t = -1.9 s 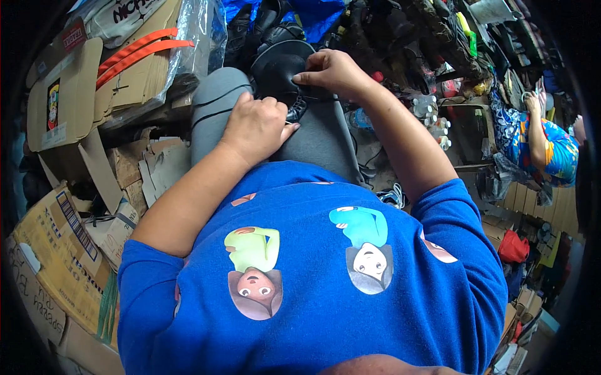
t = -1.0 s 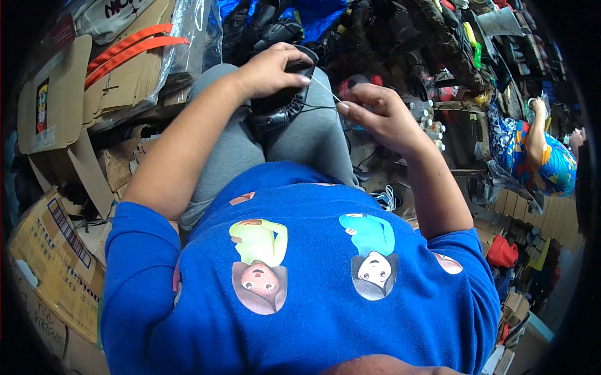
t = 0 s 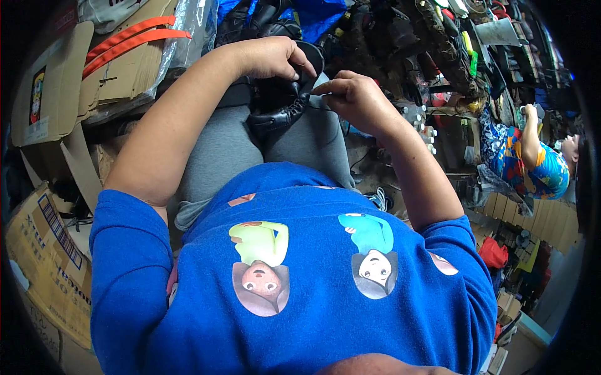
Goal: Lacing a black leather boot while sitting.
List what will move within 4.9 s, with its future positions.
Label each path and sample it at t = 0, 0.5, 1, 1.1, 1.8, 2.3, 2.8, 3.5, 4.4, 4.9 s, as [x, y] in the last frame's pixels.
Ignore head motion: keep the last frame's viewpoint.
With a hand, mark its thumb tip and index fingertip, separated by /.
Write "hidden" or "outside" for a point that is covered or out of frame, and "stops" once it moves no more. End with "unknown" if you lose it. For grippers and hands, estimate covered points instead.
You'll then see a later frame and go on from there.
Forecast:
thin black lace: [316, 106] [317, 108] [317, 109] [318, 109] [305, 97] [297, 92] [301, 96] [304, 99] [306, 101] [308, 107]
left hand: [293, 79]/[316, 75] [290, 86]/[312, 76] [290, 91]/[317, 74] [290, 90]/[316, 74] [258, 63]/[289, 48] [264, 98]/[273, 92] [267, 93]/[280, 87] [280, 95]/[291, 90] [274, 93]/[274, 87] [281, 94]/[282, 91]
right hand: [331, 102]/[317, 91] [327, 98]/[312, 91] [325, 98]/[312, 93] [325, 98]/[313, 93] [318, 99]/[310, 91] [324, 110]/[309, 95] [322, 96]/[308, 93] [321, 104]/[309, 94] [319, 103]/[320, 99] [328, 126]/[332, 121]

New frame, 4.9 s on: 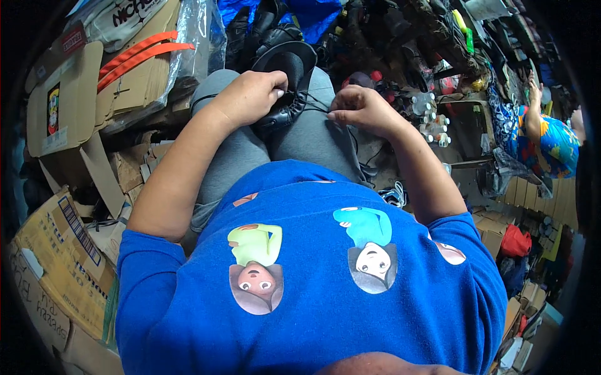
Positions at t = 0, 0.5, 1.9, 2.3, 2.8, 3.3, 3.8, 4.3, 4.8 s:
black leather boot: [288, 82] [287, 86] [282, 82] [282, 82] [282, 82] [284, 93] [284, 93] [282, 93] [287, 82]
thin black lace: [309, 101] [309, 95] [289, 83] [296, 96] [287, 90] [314, 89] [307, 95] [296, 87] [306, 92]
right hand: [331, 117]/[334, 113] [330, 88]/[330, 82] [455, 153]/[458, 147] [319, 109]/[320, 107] [386, 94]/[378, 84] [322, 85]/[317, 79] [319, 102]/[313, 94] [309, 95]/[309, 95] [307, 87]/[308, 84]

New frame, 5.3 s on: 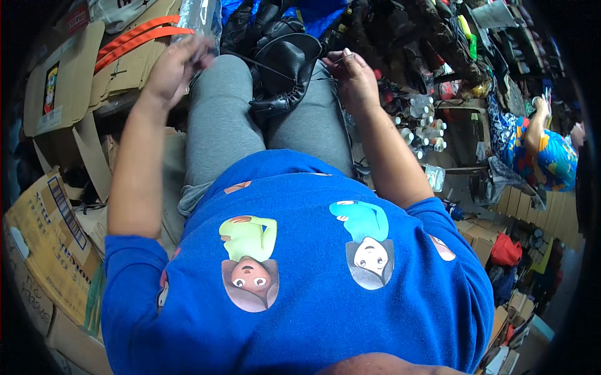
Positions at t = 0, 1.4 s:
black leather boot: [285, 73] [285, 89]
thin black lace: [286, 77] [312, 85]
left hand: [201, 41]/[207, 56] [298, 68]/[300, 39]
right hand: [341, 54]/[334, 60] [318, 83]/[319, 79]

